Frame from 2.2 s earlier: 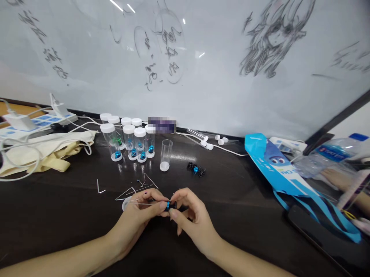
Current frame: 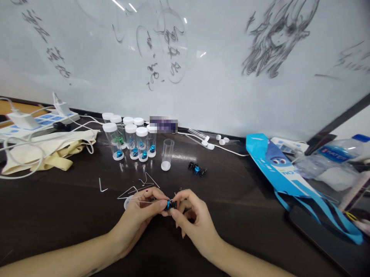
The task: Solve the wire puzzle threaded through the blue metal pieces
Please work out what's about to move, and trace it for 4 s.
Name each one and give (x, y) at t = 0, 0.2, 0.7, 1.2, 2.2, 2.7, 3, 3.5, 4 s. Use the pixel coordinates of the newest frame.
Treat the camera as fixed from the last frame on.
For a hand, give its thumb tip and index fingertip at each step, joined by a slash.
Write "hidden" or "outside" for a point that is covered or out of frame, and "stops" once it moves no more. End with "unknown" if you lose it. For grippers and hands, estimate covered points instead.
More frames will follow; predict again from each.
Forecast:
blue and black metal puzzle piece with threaded wire: (169, 205) (170, 205) (169, 206) (171, 212) (169, 203) stops
left hand: (168, 202)/(166, 204) (169, 203)/(166, 205) (169, 204)/(166, 205) (171, 210)/(168, 212) (165, 198)/(165, 203) (166, 199)/(166, 205) (167, 200)/(167, 203) (167, 200)/(167, 205) (166, 200)/(165, 206)
right hand: (171, 211)/(173, 205) (170, 208)/(173, 208) (170, 209)/(172, 212) (173, 208)/(174, 224) (177, 207)/(174, 200) (175, 207)/(172, 206) (176, 204)/(174, 205) (178, 212)/(176, 210) (175, 204)/(176, 212)

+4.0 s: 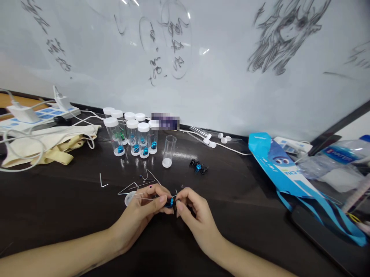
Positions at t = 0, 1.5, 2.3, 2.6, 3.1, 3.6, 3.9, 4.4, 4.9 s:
left hand: (168, 197)/(167, 203) (168, 197)/(167, 203) (168, 198)/(167, 203) (170, 199)/(169, 203) (168, 198)/(167, 203) (168, 196)/(167, 201) (168, 196)/(166, 201) (169, 197)/(169, 197) (170, 199)/(169, 195)
right hand: (177, 201)/(177, 210) (176, 205)/(177, 206) (181, 196)/(179, 217) (178, 202)/(177, 207) (176, 202)/(178, 204) (176, 206)/(177, 202) (175, 201)/(177, 205) (187, 190)/(178, 202) (192, 190)/(177, 200)

